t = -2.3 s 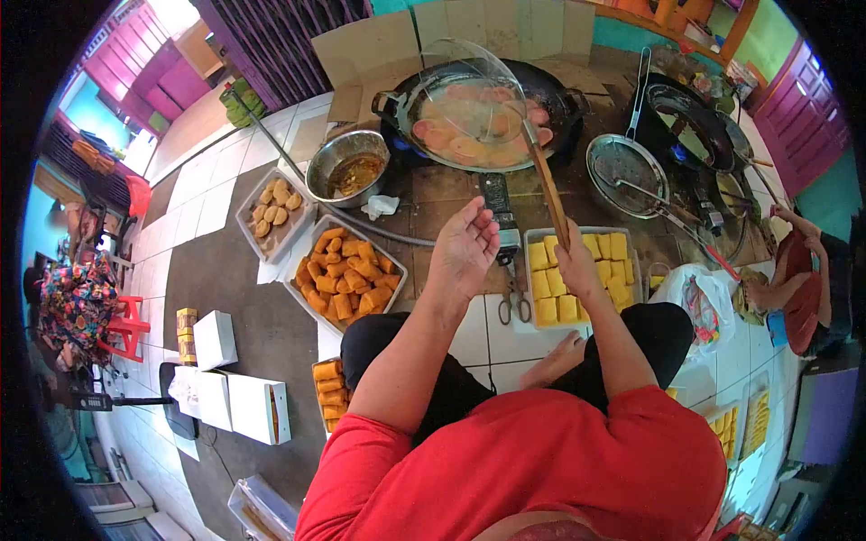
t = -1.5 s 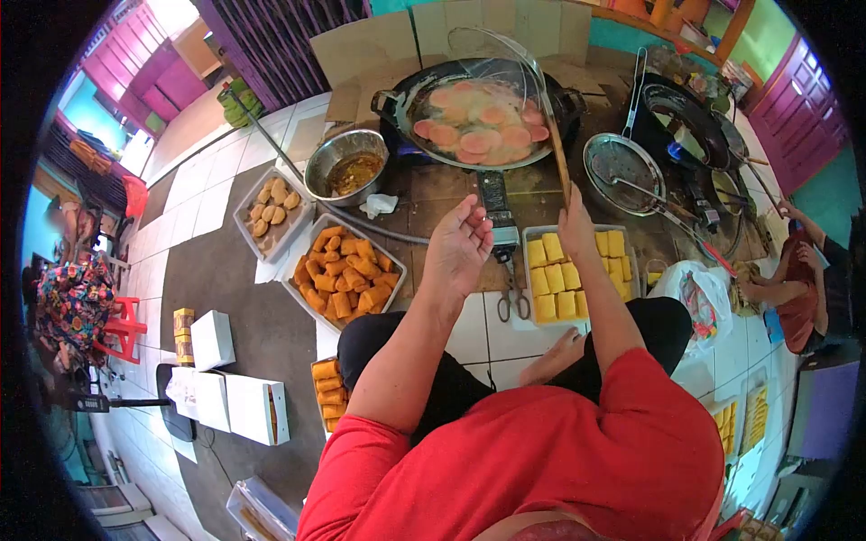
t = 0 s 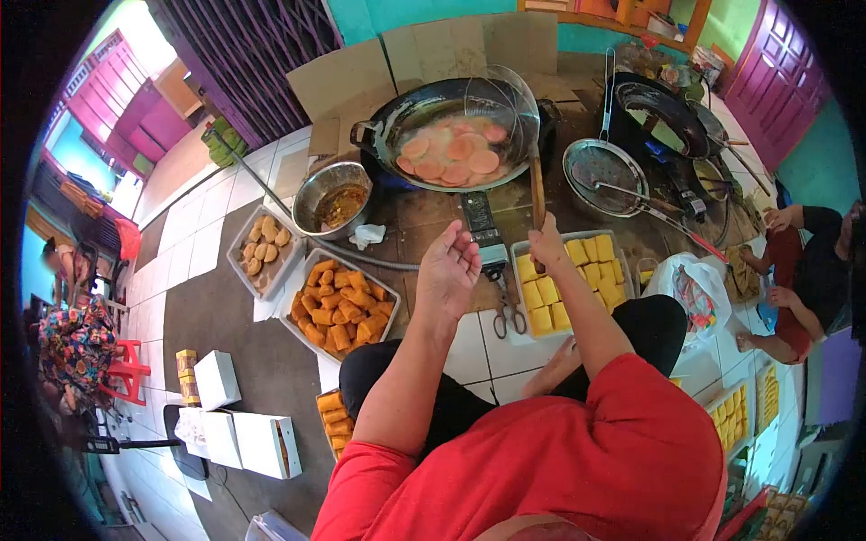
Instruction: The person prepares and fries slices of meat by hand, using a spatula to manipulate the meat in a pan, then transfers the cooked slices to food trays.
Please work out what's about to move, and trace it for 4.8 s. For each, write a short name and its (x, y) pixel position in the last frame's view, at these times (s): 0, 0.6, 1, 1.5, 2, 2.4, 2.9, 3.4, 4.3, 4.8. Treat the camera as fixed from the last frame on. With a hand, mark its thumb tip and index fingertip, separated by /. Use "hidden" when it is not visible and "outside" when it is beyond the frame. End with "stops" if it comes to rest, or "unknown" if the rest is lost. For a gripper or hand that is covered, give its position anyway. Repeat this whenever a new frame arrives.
wire mesh skimmer with wooden handle: (517, 133) (461, 144) (506, 110) (468, 127) (449, 141) (447, 155) (455, 165) (478, 166) (468, 141) (510, 118)
batch of round pink meat slices: (453, 150) (432, 158) (436, 151) (435, 148) (430, 152) (429, 162) (452, 171) (455, 173) (457, 151) (459, 149)
left hand: (452, 231)/(456, 225) (444, 237)/(448, 231) (432, 242)/(437, 236) (437, 233)/(444, 228) (436, 236)/(443, 230) (421, 245)/(427, 239) (379, 267)/(385, 264) (378, 272)/(383, 264) (390, 260)/(394, 254) (401, 257)/(405, 251)
right hand: (533, 232)/(545, 213) (531, 258)/(537, 224) (545, 210)/(554, 181) (505, 199)/(507, 193) (527, 237)/(530, 208) (552, 250)/(549, 217) (580, 273)/(574, 236) (595, 279)/(592, 240) (543, 240)/(545, 206) (560, 230)/(569, 198)

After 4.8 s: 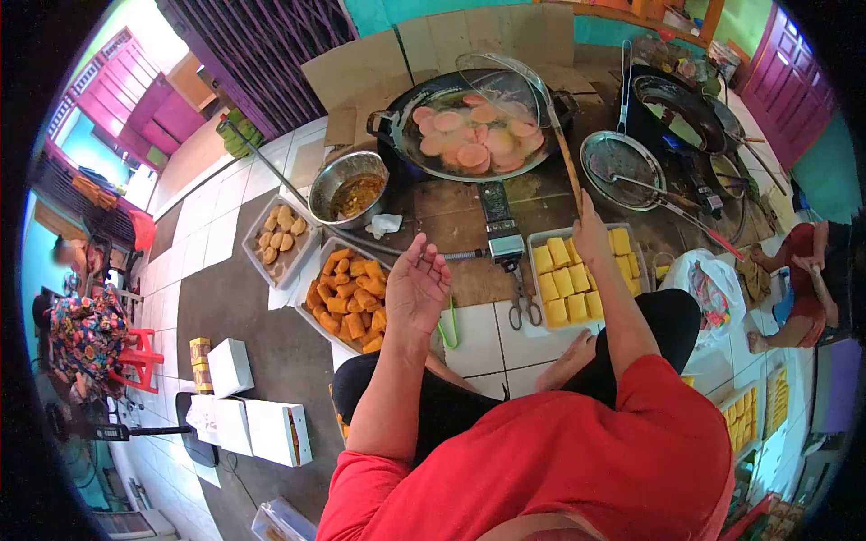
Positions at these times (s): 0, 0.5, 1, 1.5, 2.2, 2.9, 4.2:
wire mesh skimmer with wooden handle: (528, 108) (527, 85) (525, 90) (513, 99) (505, 122) (474, 134) (495, 119)
right hand: (578, 222)/(586, 189) (562, 189)/(573, 162) (552, 192)/(565, 167) (539, 200)/(552, 177) (560, 230)/(567, 200) (540, 265)/(548, 233) (529, 235)/(540, 207)

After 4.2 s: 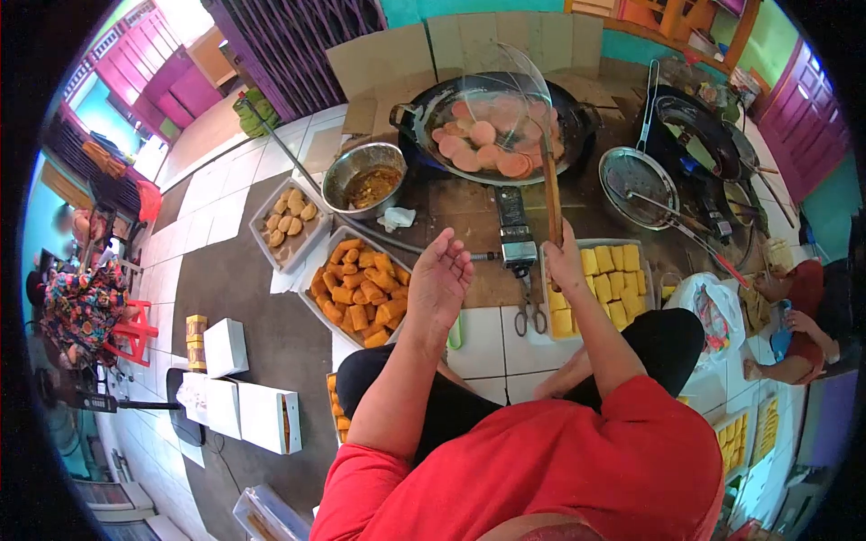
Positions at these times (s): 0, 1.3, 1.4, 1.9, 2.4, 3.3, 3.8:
wire mesh skimmer with wooden handle: (525, 124) (509, 138) (507, 137) (499, 130) (511, 137) (561, 162) (554, 153)
left hand: (443, 239)/(448, 233) (440, 244)/(446, 237) (440, 244)/(447, 236) (443, 243)/(448, 235) (471, 256)/(476, 253) (560, 268)/(563, 269) (553, 251)/(553, 253)
right hand: (548, 243)/(560, 217) (553, 253)/(560, 227) (546, 247)/(553, 223) (542, 256)/(554, 227) (544, 271)/(554, 247) (682, 217)/(682, 215) (691, 224)/(696, 224)

